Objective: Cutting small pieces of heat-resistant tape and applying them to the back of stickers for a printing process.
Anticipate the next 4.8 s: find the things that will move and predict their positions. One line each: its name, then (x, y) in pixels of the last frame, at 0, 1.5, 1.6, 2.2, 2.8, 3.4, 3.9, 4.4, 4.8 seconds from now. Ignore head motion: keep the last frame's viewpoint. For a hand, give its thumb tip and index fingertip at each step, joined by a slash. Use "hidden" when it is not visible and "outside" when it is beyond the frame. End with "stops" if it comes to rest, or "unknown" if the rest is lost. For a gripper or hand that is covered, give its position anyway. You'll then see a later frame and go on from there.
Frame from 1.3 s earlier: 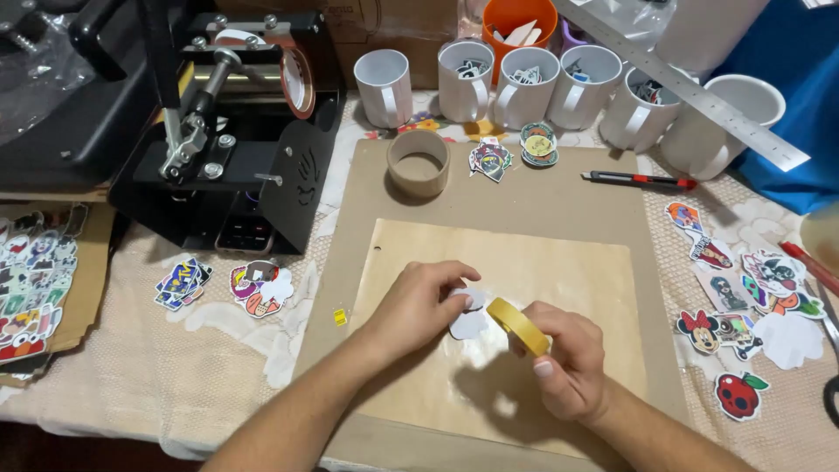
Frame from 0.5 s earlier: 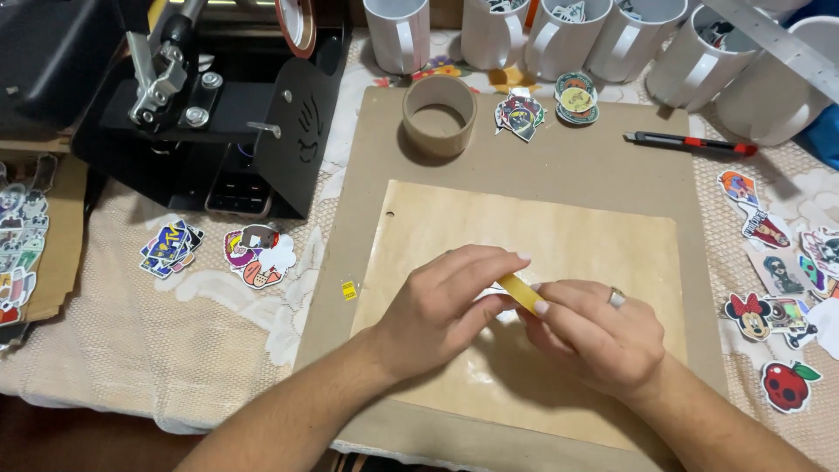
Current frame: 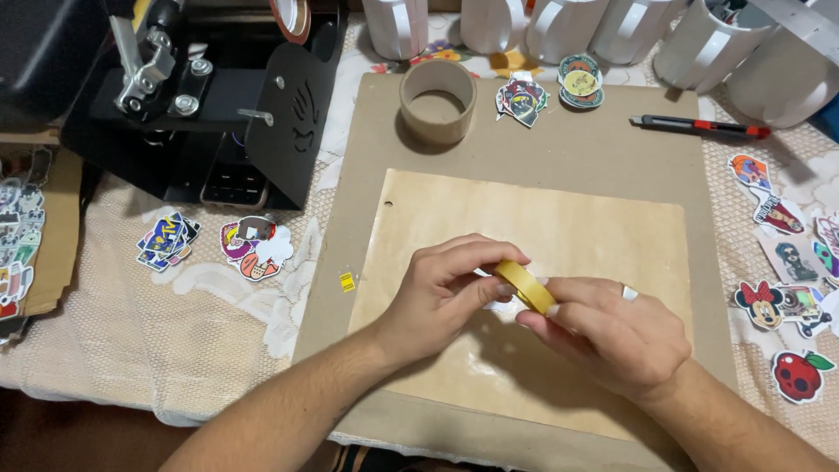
yellow tape roll: (524, 287) (527, 292) (527, 290) (528, 291) (527, 290) (525, 289) (518, 290) (516, 289) (534, 271)
left hand: (510, 280)/(526, 261) (518, 289)/(528, 281) (516, 288)/(527, 279) (515, 289)/(526, 277) (513, 287)/(525, 276) (510, 284)/(526, 273) (497, 275)/(521, 257) (501, 276)/(520, 257) (509, 278)/(525, 225)
right hand: (527, 316)/(562, 317) (530, 305)/(554, 303) (530, 306)/(555, 306) (533, 307)/(565, 319) (532, 306)/(561, 319) (528, 318)/(561, 292) (551, 303)/(549, 300) (558, 310)/(562, 315) (534, 306)/(549, 277)

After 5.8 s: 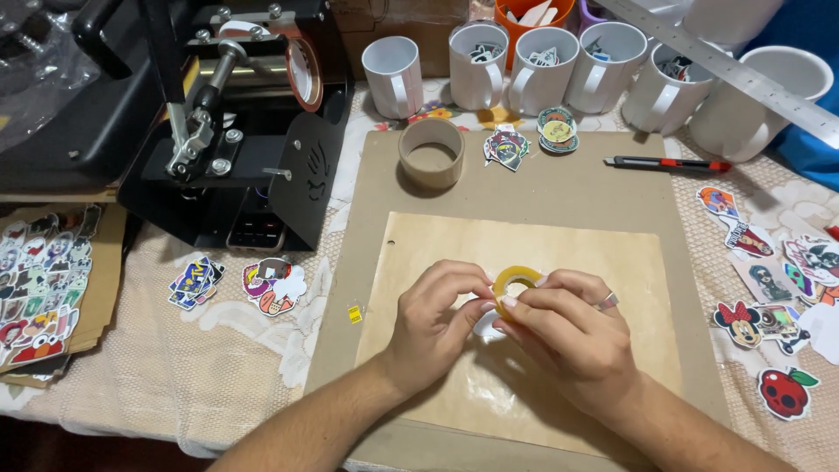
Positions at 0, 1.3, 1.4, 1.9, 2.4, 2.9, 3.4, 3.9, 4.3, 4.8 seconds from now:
yellow tape roll: (518, 291) (517, 286) (516, 286) (520, 282) (525, 284) (516, 299) (516, 292) (497, 291) (493, 298) (505, 303)
left hand: (487, 296)/(490, 293) (491, 291)/(493, 293) (489, 289)/(491, 291) (481, 294)/(487, 301) (492, 290)/(486, 289) (481, 280)/(460, 264) (460, 269)/(446, 248) (452, 247)/(448, 211) (479, 249)/(506, 231) (472, 262)/(507, 257)
right hand: (503, 319)/(511, 307) (497, 313)/(515, 303) (495, 312)/(516, 305) (499, 298)/(521, 289) (501, 300)/(520, 277) (520, 313)/(512, 280) (507, 304)/(513, 270) (505, 305)/(500, 272) (502, 311)/(503, 271) (838, 341)/outside

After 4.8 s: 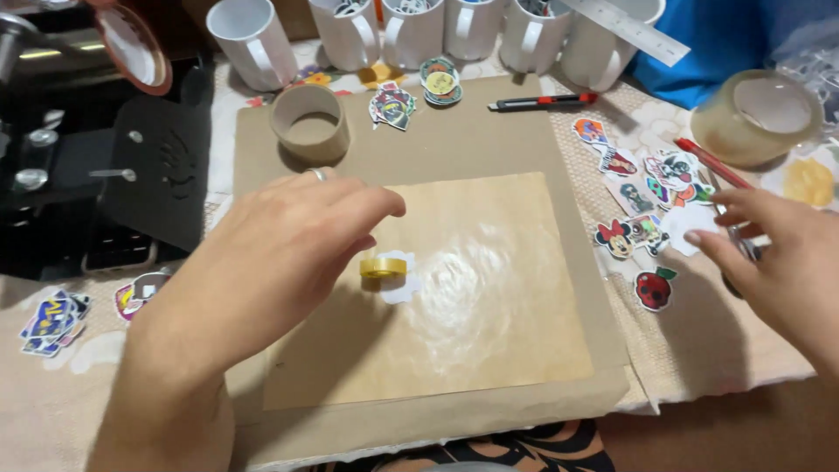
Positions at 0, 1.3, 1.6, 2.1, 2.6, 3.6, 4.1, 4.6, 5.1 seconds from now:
yellow tape roll: (383, 270) (382, 271) (364, 297) (378, 290) (420, 261) stops
black-handled scissors: (737, 239) (625, 286) (531, 254) (524, 247) (533, 241) (573, 233) (573, 232) (572, 241) (567, 240)
left hand: (349, 234)/(383, 222) (334, 225)/(369, 228) (335, 220)/(380, 221) (345, 226)/(388, 222) (341, 209)/(355, 195) (378, 290)/(399, 265) (396, 295)/(386, 263) (405, 229)/(403, 215) (448, 223)/(445, 214)
right hand: (688, 237)/(707, 203) (613, 346)/(613, 281) (550, 317)/(539, 262) (542, 306)/(527, 253) (553, 298)/(540, 246) (589, 292)/(585, 244) (589, 290)/(583, 241) stops

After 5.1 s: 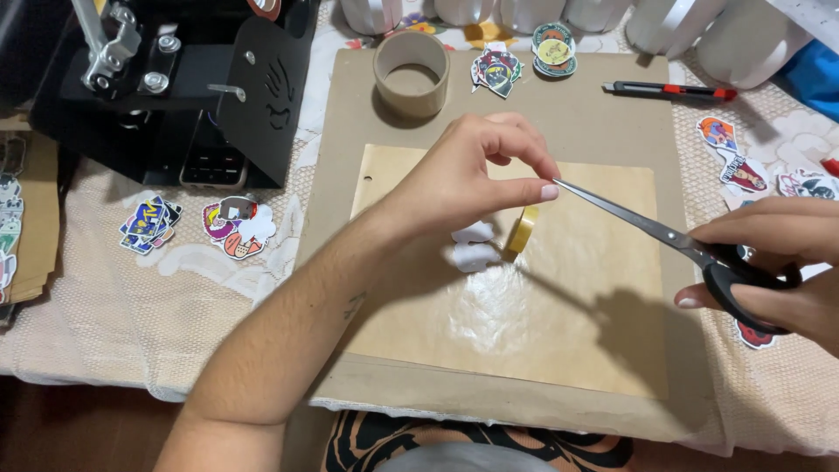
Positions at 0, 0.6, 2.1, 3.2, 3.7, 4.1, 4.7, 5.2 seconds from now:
black-handled scissors: (678, 240) (695, 238) hidden (663, 222) (660, 229) (653, 233) (647, 234) (644, 237)
white cloud-shaped sticker: (257, 224) (257, 224) hidden (233, 205) (403, 302) (408, 306) (415, 309) (417, 310)
left hand: (559, 193)/(558, 183) (557, 183)/(554, 184) (295, 236)/(285, 210) (218, 225)/(168, 174) (403, 324)/(414, 315) (391, 323)/(393, 322) (397, 309)/(402, 314) (398, 308)/(406, 315)
right hand: (684, 301)/(690, 244) (707, 306)/(709, 237) unknown

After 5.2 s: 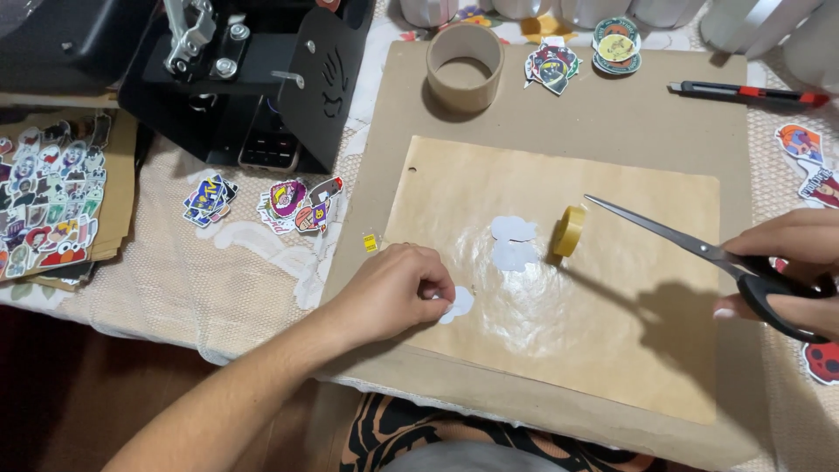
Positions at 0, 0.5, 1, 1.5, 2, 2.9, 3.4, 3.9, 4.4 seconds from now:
left hand: (437, 301)/(445, 308) (457, 314)/(455, 312) (454, 321)/(444, 300) (456, 314)/(455, 316) (446, 303)/(453, 313) (445, 314)/(448, 306) (446, 299)/(446, 313) (456, 299)/(455, 311) (587, 217)/(596, 153)

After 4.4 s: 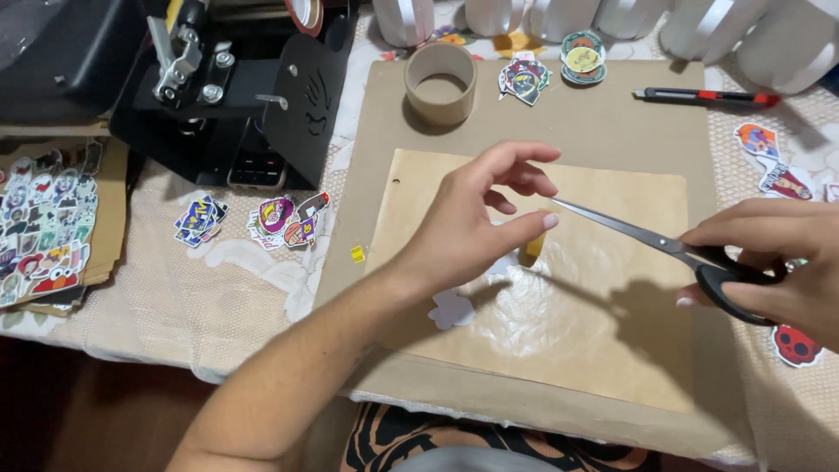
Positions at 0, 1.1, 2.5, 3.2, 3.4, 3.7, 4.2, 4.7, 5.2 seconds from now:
yellow tape roll: (534, 243) (538, 244) (551, 213) stops
black-handled scissors: (669, 244) (676, 251) (652, 208) (632, 213) stops
small piece of translucent tape: hidden hidden hidden (572, 159) (571, 162) (579, 161) (473, 327) hidden hidden
left hand: (552, 219)/(556, 160) (563, 207)/(570, 143) (534, 199)/(528, 109) (522, 211)/(516, 110) (522, 212)/(516, 110) (528, 216)/(519, 112) (513, 195)/(507, 109) (496, 199)/(506, 109) (490, 203)/(501, 110)
right hand: (684, 294)/(685, 247) (692, 304)/(687, 254) (685, 253)/(673, 208) (586, 172)/(577, 151) (577, 174)/(573, 167) (585, 168)/(589, 167) (468, 312)/(469, 322) (451, 314)/(460, 321) (454, 312)/(455, 322)

